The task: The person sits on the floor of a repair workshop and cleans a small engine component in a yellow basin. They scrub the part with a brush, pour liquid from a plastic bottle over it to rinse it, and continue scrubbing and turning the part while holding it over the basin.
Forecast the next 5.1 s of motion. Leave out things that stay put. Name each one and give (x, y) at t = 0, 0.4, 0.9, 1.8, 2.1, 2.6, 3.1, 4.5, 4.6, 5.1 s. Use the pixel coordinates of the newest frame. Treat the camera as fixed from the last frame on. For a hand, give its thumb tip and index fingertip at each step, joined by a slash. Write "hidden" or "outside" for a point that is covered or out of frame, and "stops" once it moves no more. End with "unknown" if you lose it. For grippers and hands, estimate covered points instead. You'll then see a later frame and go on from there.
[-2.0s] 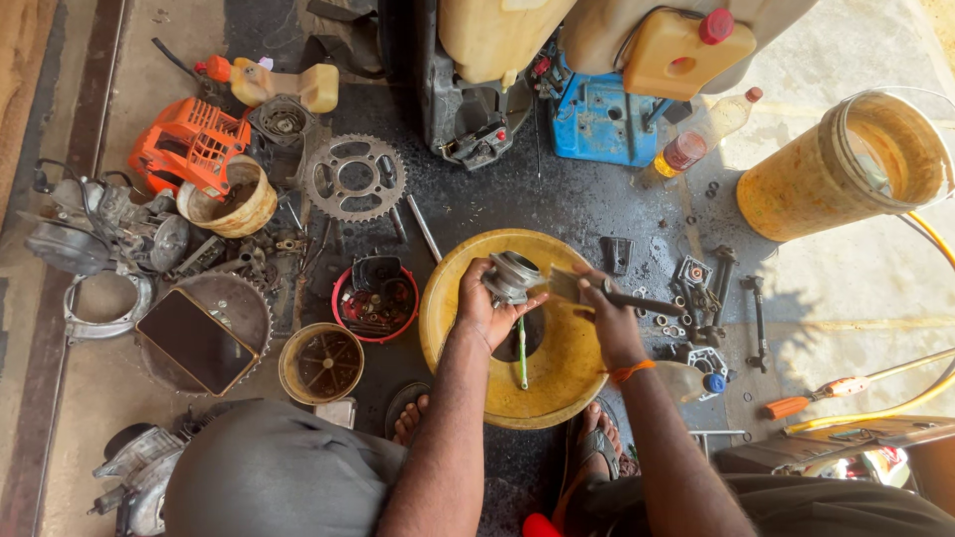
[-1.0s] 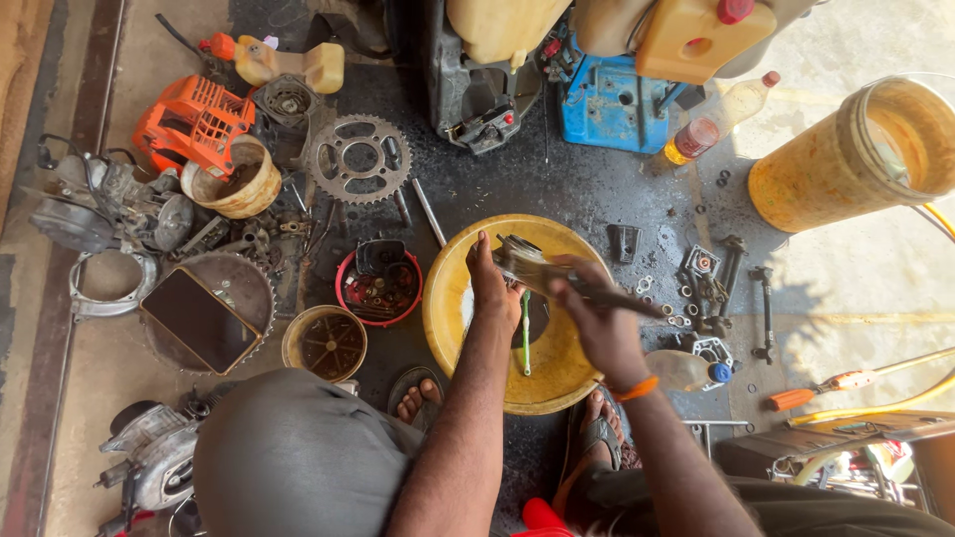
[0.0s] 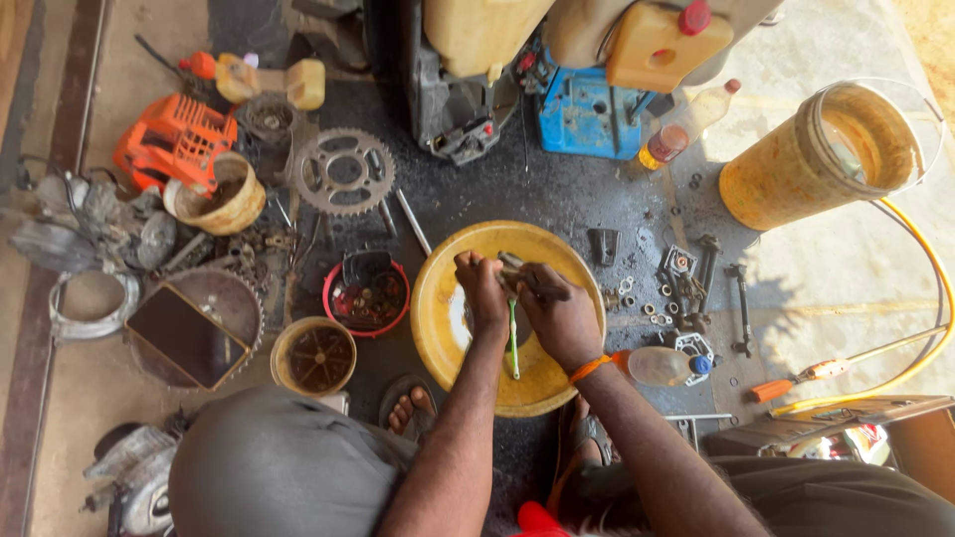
grey metal engine housing: (509, 270) (501, 270) (510, 273) (515, 283) (513, 277) (501, 281) (493, 294) (506, 283) (515, 284) (531, 296)
black-handled paintbrush: (534, 282) (541, 270) (555, 274) (559, 282) (580, 285) (550, 312) (571, 300) (575, 290) (588, 288) (594, 294)
left hand: (491, 264)/(481, 258) (496, 266)/(481, 257) (519, 270)/(496, 253) (526, 272)/(509, 238) (531, 271)/(509, 228) (501, 253)/(474, 244) (458, 261)/(476, 278) (465, 263)/(495, 272) (476, 259)/(506, 270) (505, 258)/(512, 276)
right hand: (524, 286)/(527, 268) (521, 274)/(525, 261) (542, 277)/(542, 262) (549, 282)/(546, 265) (562, 285)/(558, 279) (537, 310)/(534, 305) (555, 294)/(545, 292) (570, 285)/(564, 278) (573, 282)/(564, 277) (564, 286)/(551, 290)

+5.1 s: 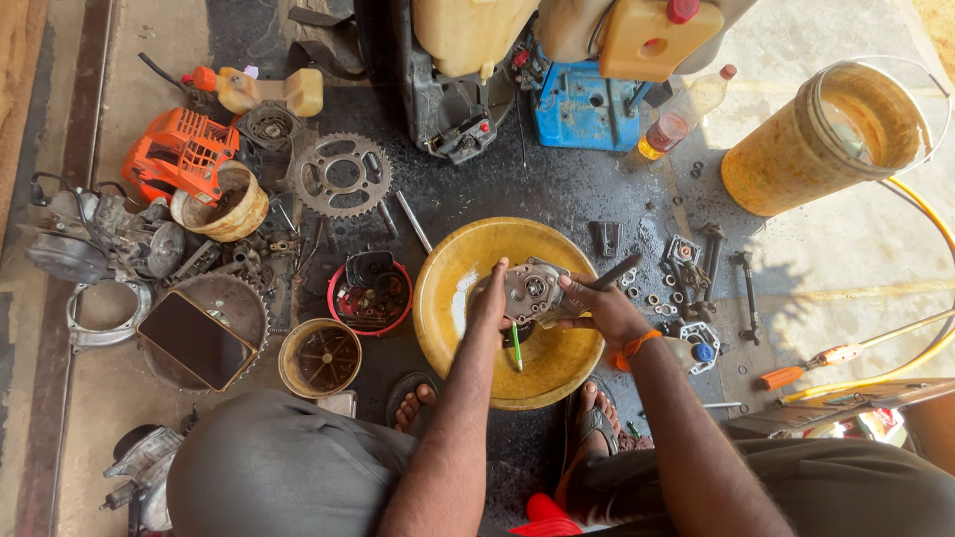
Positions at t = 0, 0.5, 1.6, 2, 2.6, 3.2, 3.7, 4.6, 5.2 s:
grey metal engine housing: (533, 291) (496, 275) (502, 259) (505, 261) (500, 268) (496, 274) (505, 270) (516, 287) (515, 265)
black-handled paintbrush: (595, 286) (565, 294) (542, 309) (535, 315) (542, 285) (564, 277) (582, 277) (555, 270) (535, 299)
left hand: (505, 254)/(514, 272) (476, 254)/(494, 265) (491, 255)/(488, 264) (490, 254)/(499, 259) (477, 255)/(499, 264) (477, 259)/(501, 264) (480, 259)/(485, 254) (500, 252)/(502, 246) (494, 255)/(495, 245)
right hand: (565, 280)/(553, 284) (550, 278)/(538, 283) (524, 298)/(516, 282) (523, 301)/(513, 282) (535, 286)/(530, 269) (546, 283)/(546, 270) (551, 274)/(550, 262) (529, 268)/(526, 257) (515, 289)/(512, 286)

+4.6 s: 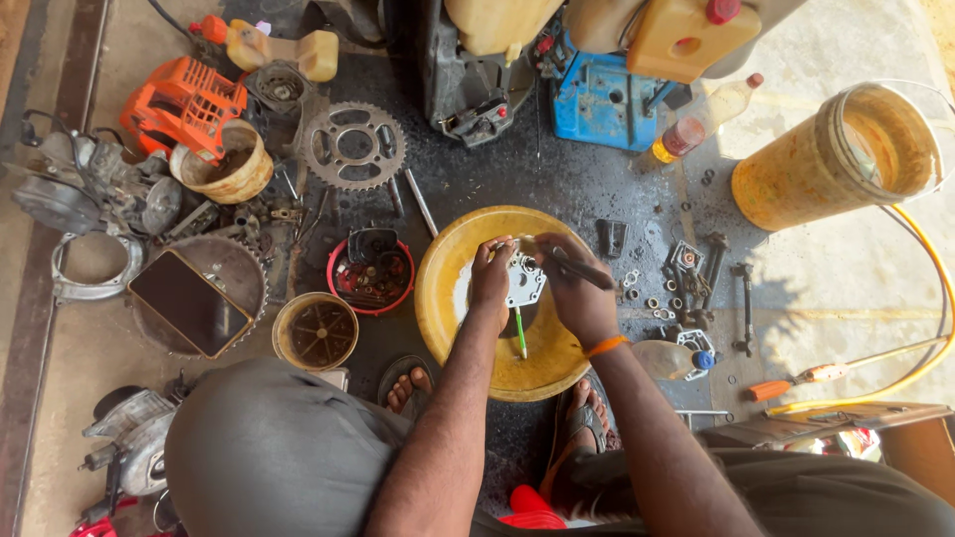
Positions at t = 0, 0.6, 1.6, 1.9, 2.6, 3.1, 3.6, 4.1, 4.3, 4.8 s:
grey metal engine housing: (521, 277) (521, 255) (522, 253) (524, 253) (521, 261) (513, 275) (508, 274) (514, 276) (527, 290) (532, 291)
black-handled paintbrush: (566, 264) (542, 291) (544, 291) (574, 277) (581, 291) (546, 330) (504, 321) (599, 251) (570, 268) (562, 273)
left hand: (508, 240)/(510, 235) (501, 243)/(502, 233) (502, 232)/(506, 220) (504, 235)/(508, 223) (495, 239)/(503, 227) (505, 240)/(510, 242) (486, 224)/(511, 232) (510, 236)/(524, 247) (519, 247)/(532, 250) (528, 242)/(538, 262)
right hand: (539, 259)/(537, 248) (522, 279)/(519, 276) (540, 286)/(534, 266) (534, 274)/(532, 263) (548, 276)/(546, 273) (535, 313)/(536, 289) (500, 323)/(504, 314) (563, 257)/(560, 253) (534, 274)/(534, 265) (541, 282)/(534, 266)

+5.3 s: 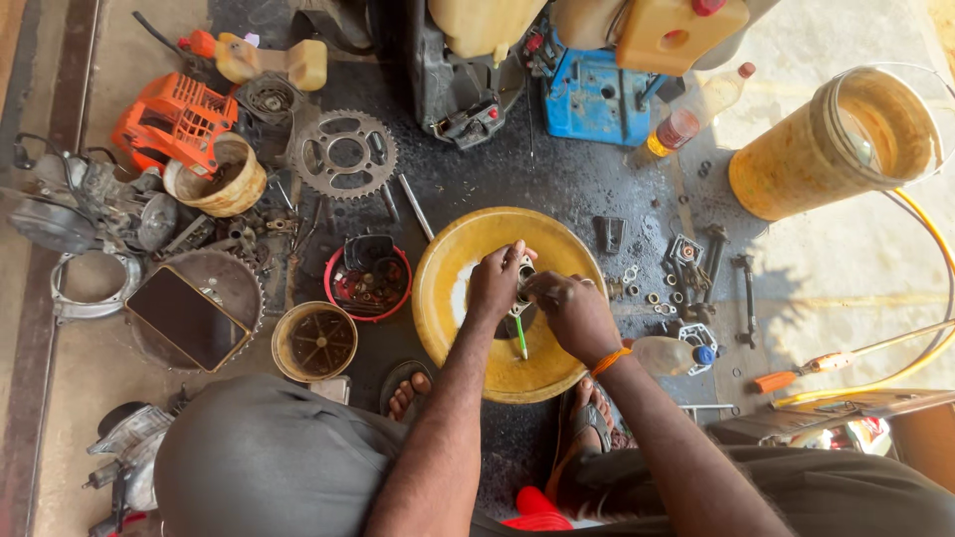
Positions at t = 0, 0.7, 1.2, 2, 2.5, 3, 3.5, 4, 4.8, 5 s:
grey metal engine housing: (522, 283) (516, 297) (513, 284) (525, 307) (514, 293) (520, 287) (544, 272) (528, 263) (545, 270) (543, 268)
black-handled paintbrush: (542, 292) (550, 291) (604, 290) (536, 272) (536, 272) (536, 272) hidden hidden hidden hidden
blue-capped plastic bottle of orange liquid: (666, 355) (666, 355) (666, 355) (666, 355) (651, 352) (738, 288) (773, 243) (757, 226) (792, 237) (775, 241)
left hand: (521, 244)/(531, 258) (521, 252)/(530, 266) (502, 239)/(516, 251) (512, 276)/(518, 286) (495, 264)/(499, 270) (502, 258)/(503, 262) (522, 248)/(536, 240) (527, 248)/(519, 230) (539, 242)/(539, 257) (544, 244)/(538, 256)
right hand: (539, 293)/(531, 284) (532, 292)/(527, 277) (578, 281)/(569, 283) (600, 368)/(587, 368) (660, 338)/(600, 356) (773, 275)/(728, 260) (675, 269)/(702, 221) (643, 265)/(671, 223) (662, 262)/(688, 229) (656, 269)/(686, 232)

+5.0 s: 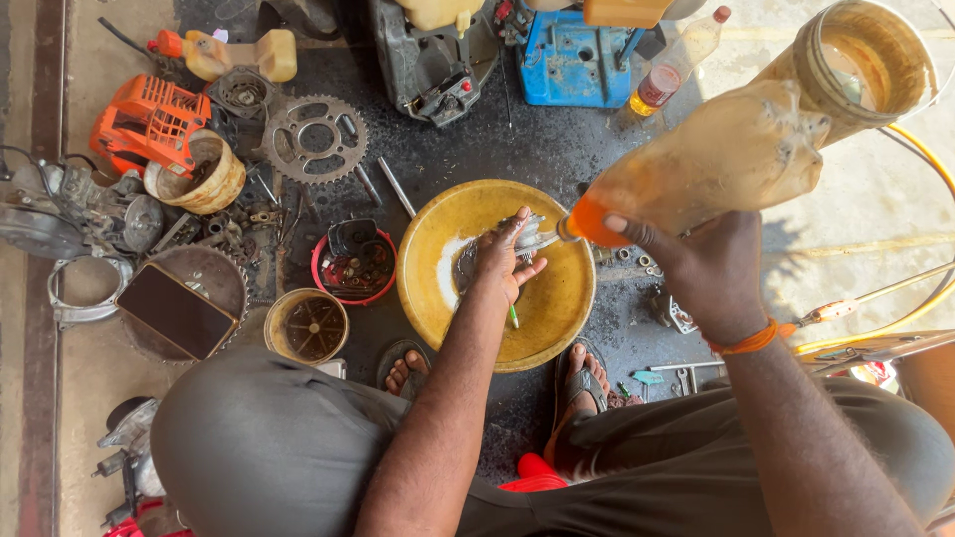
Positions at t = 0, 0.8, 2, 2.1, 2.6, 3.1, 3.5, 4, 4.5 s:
grey metal engine housing: (527, 237) (522, 243) (528, 236) (520, 233) (514, 232) (529, 227) (517, 223) (523, 231) (546, 234)
blue-capped plastic bottle of orange liquid: (704, 166) (715, 163) (707, 172) (699, 175) (723, 161) (695, 199) (720, 176) (751, 163) (768, 148)
left hand: (524, 212)/(522, 226) (475, 231)/(513, 240) (476, 206)/(520, 230) (471, 201)/(517, 221) (473, 195)/(516, 220) (501, 195)/(523, 194) (476, 193)/(522, 190) (487, 201)/(543, 212) (524, 206)/(544, 209)
right hand: (616, 218)/(645, 178) (623, 214)/(657, 176) (619, 225)/(666, 168) (612, 228)/(651, 178) (637, 208)/(668, 166) (600, 257)/(642, 195) (627, 239)/(673, 180) (642, 226)/(685, 175) (668, 191)/(706, 148)

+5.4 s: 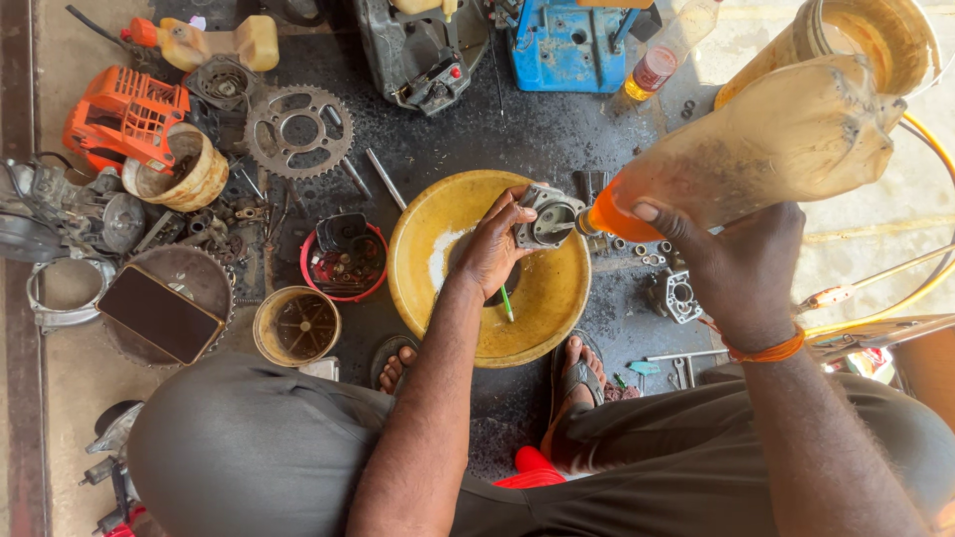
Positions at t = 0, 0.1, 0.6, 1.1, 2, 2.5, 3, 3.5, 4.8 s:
grey metal engine housing: (548, 218) (545, 215) (539, 210) (514, 231) (507, 233) (520, 236) (547, 234) (542, 226) (540, 217)
blue-capped plastic bottle of orange liquid: (749, 151) (751, 150) (771, 137) (769, 140) (757, 148) (766, 145) (757, 137) (774, 142) (775, 150)
left hand: (527, 215)/(540, 192) (531, 217)/(539, 189) (518, 209)/(526, 185) (484, 197)/(528, 214) (485, 193)/(537, 209) (494, 191)/(540, 211) (529, 214)/(546, 216) (539, 232)/(526, 198) (519, 211)/(515, 201)
right hand: (641, 205)/(681, 166) (636, 207)/(680, 167) (706, 161)/(725, 136) (663, 196)/(699, 156) (636, 214)/(678, 162) (650, 205)/(687, 166) (654, 201)/(693, 154) (654, 199)/(703, 154) (654, 205)/(699, 171)

